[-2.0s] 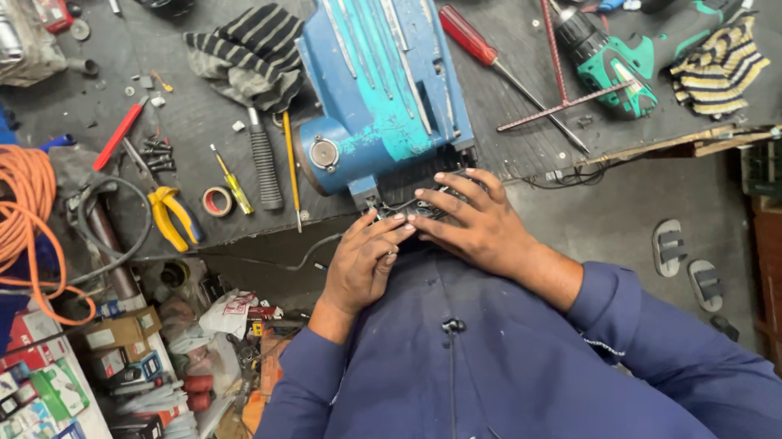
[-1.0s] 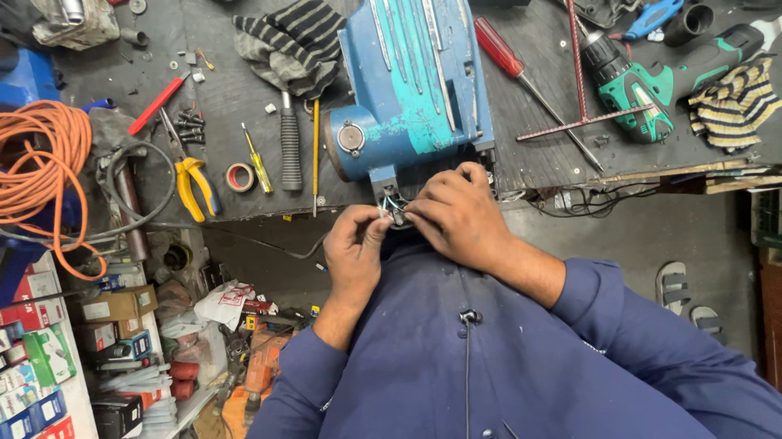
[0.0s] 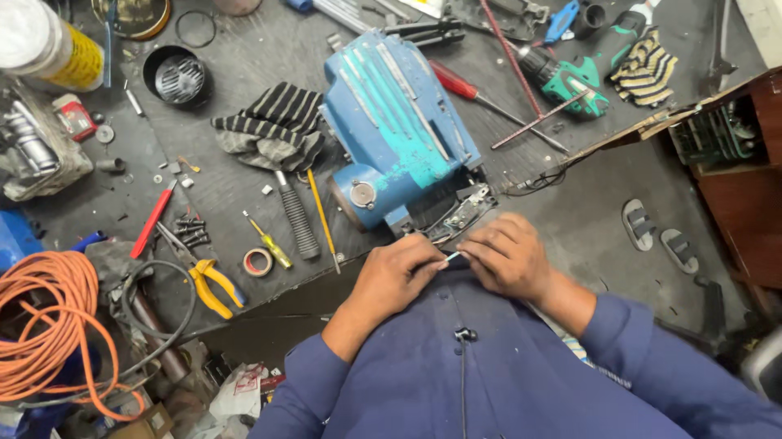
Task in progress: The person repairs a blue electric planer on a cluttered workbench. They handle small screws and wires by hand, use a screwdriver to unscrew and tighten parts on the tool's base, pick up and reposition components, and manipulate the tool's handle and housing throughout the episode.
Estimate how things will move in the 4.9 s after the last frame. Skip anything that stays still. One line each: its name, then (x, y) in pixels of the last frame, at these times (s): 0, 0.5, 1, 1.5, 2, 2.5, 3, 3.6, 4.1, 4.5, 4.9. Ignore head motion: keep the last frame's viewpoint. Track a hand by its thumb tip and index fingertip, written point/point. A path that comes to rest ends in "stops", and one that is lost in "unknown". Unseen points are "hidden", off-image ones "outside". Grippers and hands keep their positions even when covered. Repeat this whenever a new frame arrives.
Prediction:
long red-handled screwdriver: (491, 105) (491, 105) (491, 105) (491, 105) outside (509, 206) (499, 202) (526, 214) (519, 225) (514, 233) (478, 216)
left hand: (443, 267)/(439, 261) (440, 275)/(437, 268) (443, 274)/(439, 267) (438, 270)/(436, 261) (452, 244)/(449, 233) (459, 228)/(455, 218) (452, 224)/(446, 219) (464, 229)/(456, 221) (480, 247)/(470, 225) (475, 221)/(467, 213) (469, 219)/(461, 208)
right hand: (469, 254)/(464, 247) (460, 274)/(464, 258) (488, 258)/(487, 272) (498, 161)/(504, 168) (538, 3)/outside (569, 223)/(491, 216) (553, 225)/(481, 218) (568, 224)/(528, 233) (594, 252)/(537, 255) (522, 296)/(507, 237) (486, 252)/(489, 218)

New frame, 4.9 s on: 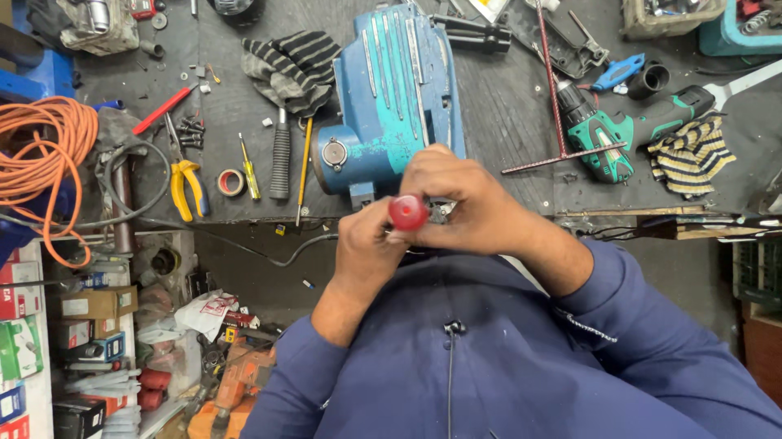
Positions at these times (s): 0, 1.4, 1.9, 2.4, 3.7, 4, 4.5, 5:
long red-handled screwdriver: (408, 213) (409, 214) (420, 202) (408, 223) (485, 157) (556, 139) (564, 145) (554, 148)
right hand: (393, 248)/(408, 215) (413, 230)/(412, 213) (411, 231)/(412, 210) (413, 227)/(410, 213) (454, 189)/(447, 168) (498, 176)/(497, 155) (538, 160)/(541, 147) (536, 161)/(536, 147)

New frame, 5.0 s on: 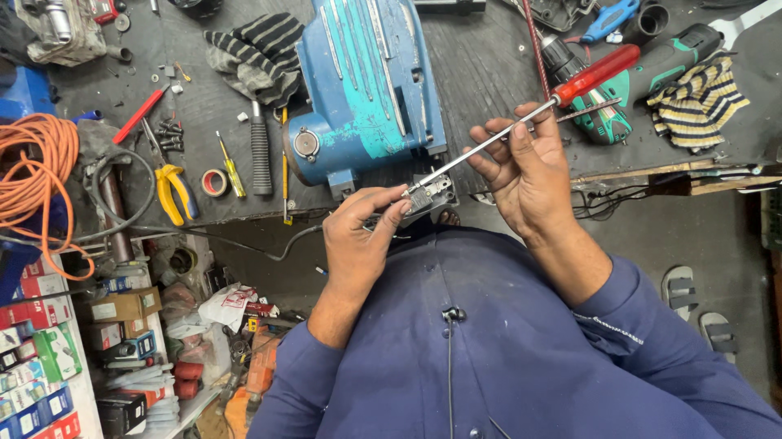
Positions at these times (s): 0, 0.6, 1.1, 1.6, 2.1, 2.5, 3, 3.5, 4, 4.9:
long red-handled screwdriver: (535, 112) (561, 114) (577, 126) (571, 124) (524, 143) (589, 106) (474, 97) stops
thin teal wire: (397, 237) (397, 237) (397, 237) (397, 237) (397, 237) (397, 237) (397, 237) (397, 237) (409, 242) (387, 219)
small terminal screw: (407, 193) hidden hidden hidden hidden (360, 207) (371, 257) (382, 274) (427, 243) (384, 212)
left hand: (405, 204)/(401, 185) (387, 214)/(402, 201) (388, 211)/(389, 205) (335, 171)/(329, 169) (366, 213)/(368, 181) (353, 213)/(357, 203) (363, 253)/(372, 252) (375, 277)/(380, 274) (383, 247)/(393, 233) (370, 226)/(357, 210)
right hand: (521, 128)/(520, 111) (554, 120)/(554, 109) (573, 131)/(573, 120) (566, 132)/(568, 119) (513, 156)/(518, 139) (560, 115)/(574, 96) (449, 182)/(451, 184) (392, 288)/(392, 272) (436, 246)/(435, 240) (392, 212)/(390, 207)

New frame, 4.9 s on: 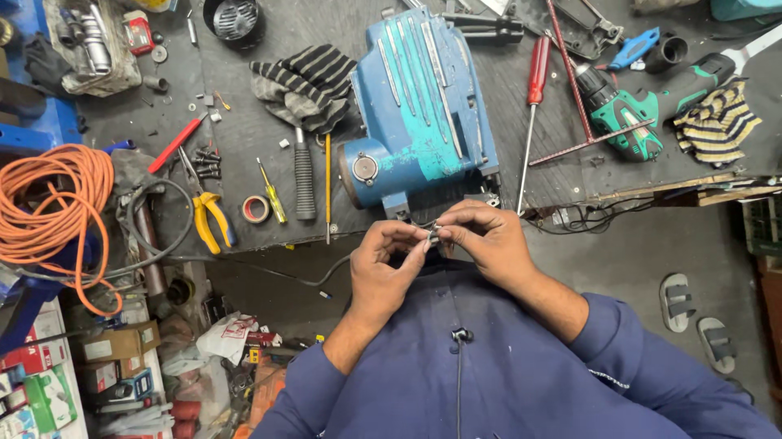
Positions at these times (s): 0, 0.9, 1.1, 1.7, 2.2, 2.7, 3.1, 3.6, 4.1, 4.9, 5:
left hand: (425, 245)/(413, 229) (410, 229)/(414, 207) (416, 237)/(437, 222) (433, 240)/(427, 229) (434, 238)/(429, 228) (427, 241)/(423, 231) (423, 244)/(418, 238) (427, 235)/(419, 231) (428, 235)/(426, 228) (433, 247)/(431, 236) (433, 249)/(430, 241)

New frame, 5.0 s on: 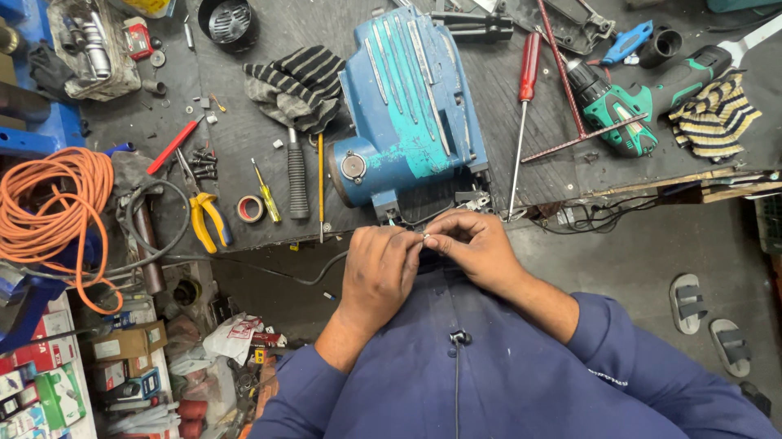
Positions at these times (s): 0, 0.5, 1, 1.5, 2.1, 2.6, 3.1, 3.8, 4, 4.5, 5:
thin teal wire: (424, 239) (417, 237) (429, 241) (437, 239) (430, 238) (428, 238) (424, 251) (434, 239) (428, 244) (428, 242) (406, 232)
left hand: (420, 247)/(416, 238) (427, 257)/(426, 248) (435, 255)/(427, 250) (436, 248)/(431, 238) (425, 247)/(424, 239) (424, 250)/(420, 240) (419, 263)/(414, 253) (425, 250)/(426, 238) (427, 255)/(425, 242) (418, 258)/(417, 249) (414, 286)/(413, 278)
right hand: (431, 241)/(428, 235) (432, 244)/(433, 238) (440, 248)/(447, 246) (447, 251)/(447, 238) (447, 253)/(437, 233) (447, 242)/(436, 233) (443, 258)/(431, 250) (438, 239)/(438, 233) (446, 252)/(434, 239) (437, 256)/(432, 242) (445, 271)/(438, 279)

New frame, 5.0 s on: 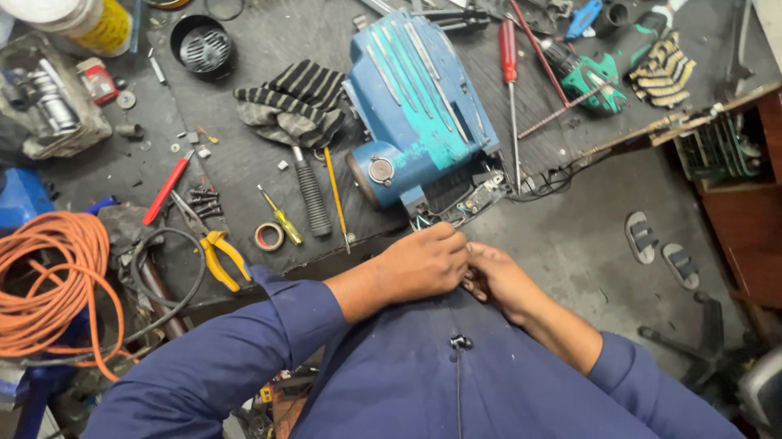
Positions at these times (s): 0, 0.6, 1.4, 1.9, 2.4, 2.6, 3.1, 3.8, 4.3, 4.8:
long red-handled screwdriver: (512, 100) (512, 100) (512, 100) (512, 100) (512, 100) (512, 100) (512, 100) (512, 100) (521, 79) (621, 138)
thin teal wire: (426, 223) (466, 213) (466, 206) stops
left hand: (454, 269)/(450, 262) (455, 238)/(463, 223) (453, 222)/(455, 216) (452, 223)/(455, 213) (451, 220)/(457, 212) (450, 219)/(456, 212) (460, 223)/(461, 212) (451, 223)/(456, 213) (452, 221)/(460, 206) (453, 221)/(461, 206)
right hand: (466, 251)/(461, 260) (486, 235)/(496, 221) (481, 206)/(481, 195) (473, 207)/(482, 201) (485, 219)/(481, 197) (483, 223)/(477, 198) (480, 220)/(477, 199) (517, 131)/(530, 107) (507, 55)/(532, 7) (602, 150)/(748, 72)

